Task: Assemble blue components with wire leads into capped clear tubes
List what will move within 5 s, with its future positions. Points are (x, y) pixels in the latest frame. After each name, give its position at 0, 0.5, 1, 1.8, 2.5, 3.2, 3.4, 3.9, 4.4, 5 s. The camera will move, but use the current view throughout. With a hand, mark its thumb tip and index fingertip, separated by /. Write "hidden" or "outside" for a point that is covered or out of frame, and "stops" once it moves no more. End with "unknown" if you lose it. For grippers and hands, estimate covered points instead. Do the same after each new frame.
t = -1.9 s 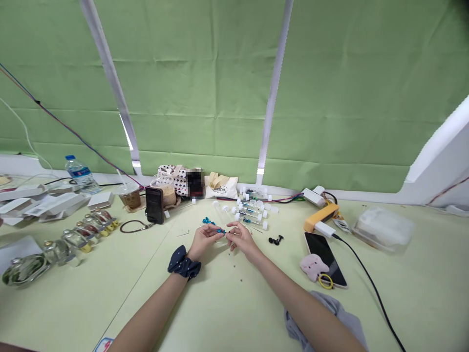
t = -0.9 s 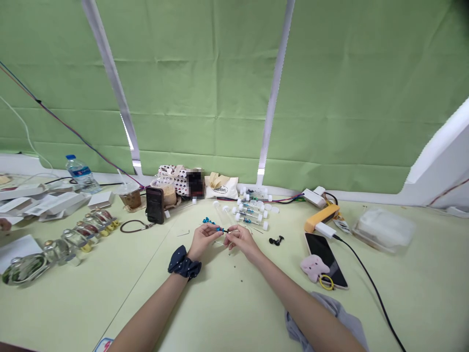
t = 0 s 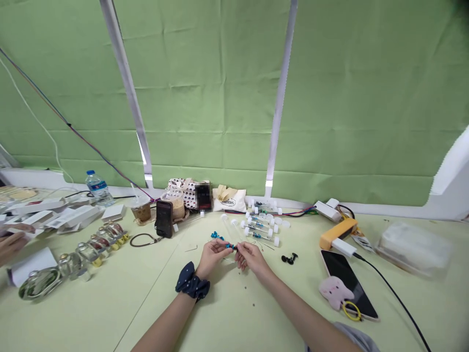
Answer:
right hand: (238, 244)/(235, 251) (234, 250)/(232, 252) (237, 246)/(235, 255) (234, 254)/(230, 250) (234, 257)/(230, 253) (234, 253)/(233, 248) (238, 246)/(235, 245) stops

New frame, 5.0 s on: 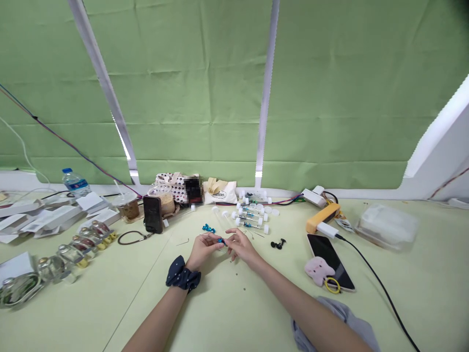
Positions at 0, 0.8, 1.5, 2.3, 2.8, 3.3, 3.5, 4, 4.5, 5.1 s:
blue component with wire lead: (221, 241) (223, 243) (222, 242) (224, 243) (231, 245) (236, 242) (238, 241) (242, 238) (245, 235) (228, 241)
clear plastic tube: (218, 217) (218, 217) (218, 217) (218, 217) (218, 217) (218, 217) hidden hidden hidden (221, 246)
left hand: (223, 246)/(221, 240) (223, 247)/(221, 241) (224, 247)/(221, 241) (224, 247)/(221, 241) (229, 248)/(230, 247) (217, 235)/(222, 229) (213, 230)/(225, 222) (218, 228)/(227, 223) (224, 225)/(228, 220) (228, 250)/(228, 234)
right hand: (226, 239)/(227, 234) (226, 238)/(226, 234) (226, 239)/(226, 234) (227, 238)/(225, 236) (225, 242)/(224, 228) (241, 226)/(236, 224) (241, 224)/(235, 227) (235, 228)/(230, 236) (246, 220)/(240, 222) (242, 224)/(236, 226)

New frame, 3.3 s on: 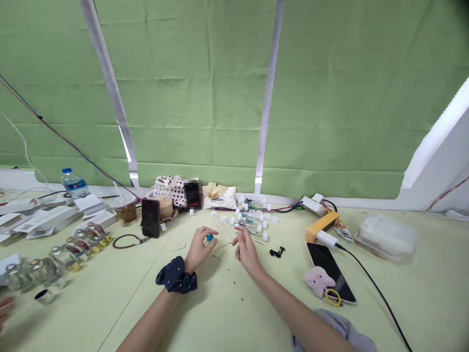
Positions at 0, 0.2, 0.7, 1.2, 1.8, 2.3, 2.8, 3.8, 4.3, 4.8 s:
blue component with wire lead: (235, 249) (237, 248) (241, 245) (244, 241) (227, 247) (225, 256) (221, 257) hidden hidden hidden
clear plastic tube: (217, 222) hidden hidden hidden (220, 255) (220, 262) (219, 259) (192, 263) stops
left hand: (216, 240)/(221, 235) (211, 235)/(224, 228) (217, 233)/(226, 229) (223, 231)/(228, 226) (227, 256)/(227, 240) (228, 259)/(226, 243) (226, 257)/(225, 245) (201, 242)/(196, 235) stops
right hand: (240, 232)/(235, 230) (241, 230)/(235, 233) (234, 234)/(229, 242) (246, 226)/(239, 228) (242, 230)/(236, 232) (234, 239)/(228, 243) (231, 241)/(225, 244) (240, 242)/(237, 248) (234, 256)/(234, 255) (235, 258)/(236, 260)

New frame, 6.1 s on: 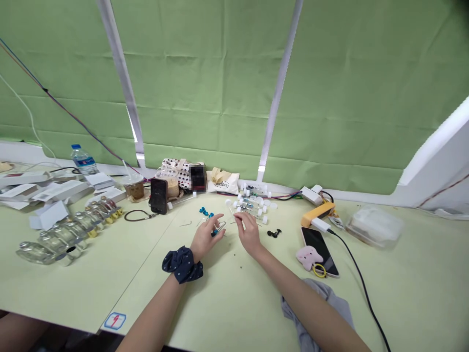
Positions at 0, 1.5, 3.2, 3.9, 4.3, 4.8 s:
blue component with wire lead: (215, 232) hidden hidden (215, 245) (215, 248) (214, 250)
clear plastic tube: (215, 229) (209, 233) (211, 238) (212, 245) stops
white tube cap: (274, 206) (274, 212) (213, 226) (215, 228) (214, 231) (213, 232)
left hand: (222, 230)/(223, 216) (215, 228)/(215, 224) (222, 231)/(222, 234) (222, 231)/(224, 235) (216, 228)/(219, 229) (214, 230)/(218, 229)
right hand: (239, 219)/(234, 216) (274, 213)/(276, 214) (213, 233)/(215, 227) (216, 237)/(218, 227) (215, 241)/(216, 227) (212, 242)/(215, 229)

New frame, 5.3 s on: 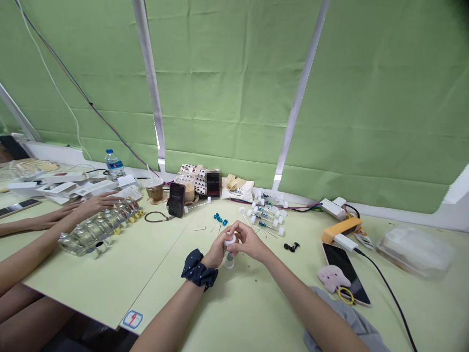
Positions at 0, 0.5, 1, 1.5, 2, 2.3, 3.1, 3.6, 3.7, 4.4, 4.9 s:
blue component with wire lead: (230, 256) (232, 251) (268, 210) (267, 212) (266, 210) hidden hidden hidden hidden hidden hidden
clear plastic tube: (230, 255) (231, 251) (271, 211) stops
white tube cap: (230, 240) (237, 233) (284, 216) stops
blue component with wire lead: (218, 218) (218, 218) (218, 218) (218, 218) (218, 218) (218, 218) (218, 218) (216, 215) (216, 215) (210, 212) (207, 213)
left hand: (232, 237)/(236, 236) (233, 229)/(241, 240) (230, 228)/(232, 228) (228, 228)/(229, 229) (228, 229)/(229, 229) (226, 228)/(228, 228) (224, 225)/(225, 218) (225, 219)/(225, 217) (220, 215)/(219, 213) (210, 211)/(212, 211) (204, 209)/(211, 211)
right hand: (230, 251)/(232, 235) (233, 242)/(230, 229) (279, 211)/(284, 212) (283, 213)/(287, 212) (281, 213)/(284, 209) (258, 221)/(259, 213) (252, 228)/(249, 226) (232, 244)/(232, 241) (231, 243)/(230, 241) (217, 230)/(217, 231) (214, 232)/(215, 234)

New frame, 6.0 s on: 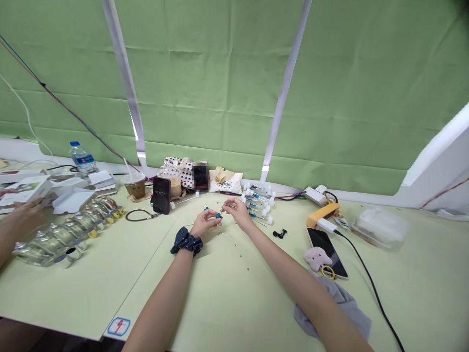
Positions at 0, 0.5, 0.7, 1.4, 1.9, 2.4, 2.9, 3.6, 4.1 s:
thin metal pin: (221, 211) (222, 212) (223, 212) (223, 212) (224, 211) (224, 213) (225, 213) (223, 214) (213, 205)
left hand: (220, 220)/(217, 216) (222, 222)/(219, 217) (223, 223)/(221, 216) (222, 224)/(223, 216) (222, 222)/(224, 215) (223, 224)/(223, 216) (223, 224)/(224, 216) (221, 217)/(225, 216) (213, 209)/(216, 210)
right hand: (224, 207)/(227, 204) (225, 208)/(228, 204) (225, 208)/(228, 204) (226, 209)/(228, 205) (226, 209)/(229, 206) (226, 209)/(228, 206) (226, 209)/(228, 206) (224, 212)/(225, 209) (223, 224)/(222, 220)

